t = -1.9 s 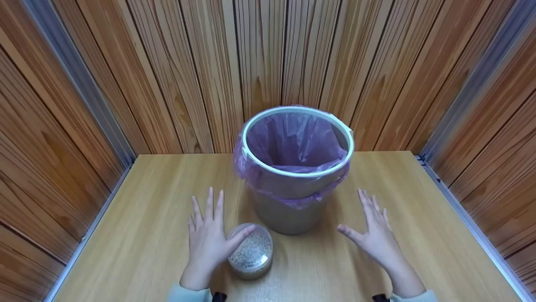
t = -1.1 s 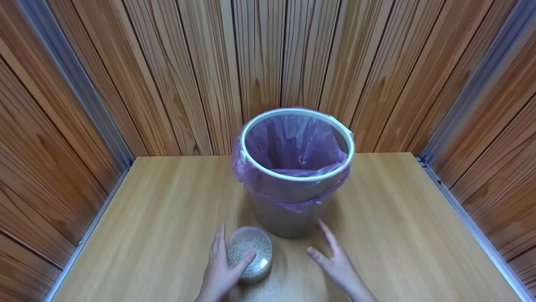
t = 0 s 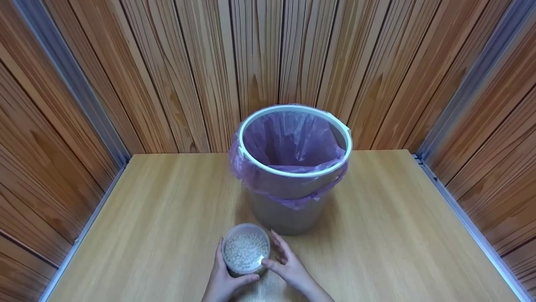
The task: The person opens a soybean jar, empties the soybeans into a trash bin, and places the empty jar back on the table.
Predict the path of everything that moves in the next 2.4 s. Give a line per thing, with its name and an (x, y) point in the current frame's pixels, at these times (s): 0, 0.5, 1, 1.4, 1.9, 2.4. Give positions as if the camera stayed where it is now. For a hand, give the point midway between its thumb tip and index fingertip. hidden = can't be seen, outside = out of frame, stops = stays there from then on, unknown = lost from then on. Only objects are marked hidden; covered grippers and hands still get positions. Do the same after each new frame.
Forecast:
clear plastic jar: (247, 253) (247, 254) (253, 258) (261, 259) (264, 260) (267, 259)
round translucent plastic lid: (246, 247) (246, 248) (253, 254) (261, 255) (264, 256) (267, 254)
left hand: (243, 256) (244, 255) (250, 263) (258, 263) (260, 263) (265, 261)
right hand: (272, 245) (264, 251) (265, 255) (271, 256) (273, 256) (278, 253)

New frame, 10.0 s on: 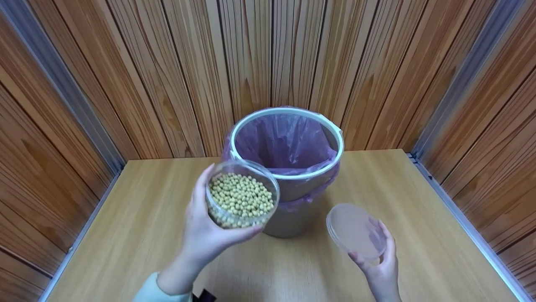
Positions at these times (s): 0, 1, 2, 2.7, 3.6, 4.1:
clear plastic jar: (241, 195) (230, 162) (229, 152) (228, 148) (229, 140) (239, 140)
round translucent plastic lid: (356, 232) (340, 247) (336, 249) stops
left hand: (241, 197) (231, 160) (231, 148) (232, 143) (233, 129) (243, 128)
right hand: (368, 237) (352, 241) (354, 209) (340, 143) (321, 154) (321, 156)

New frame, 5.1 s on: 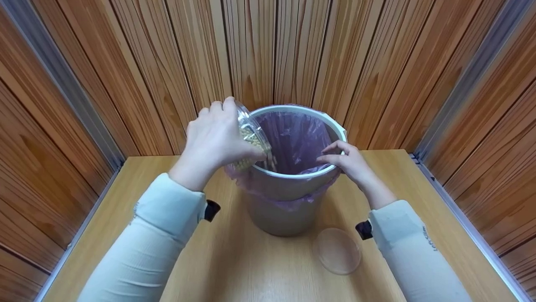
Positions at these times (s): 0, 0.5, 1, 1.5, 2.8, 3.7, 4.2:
clear plastic jar: (247, 138) (250, 137) (251, 137) (254, 137) (259, 137) (266, 138) (271, 138)
left hand: (253, 130) (255, 131) (256, 130) (258, 130) (264, 136) (269, 138) (268, 138)

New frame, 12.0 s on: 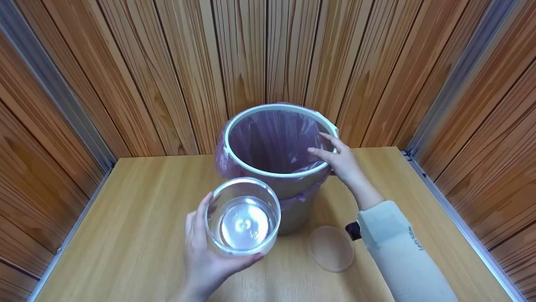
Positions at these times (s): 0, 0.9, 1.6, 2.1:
clear plastic jar: hidden (232, 240) (232, 250) (234, 256)

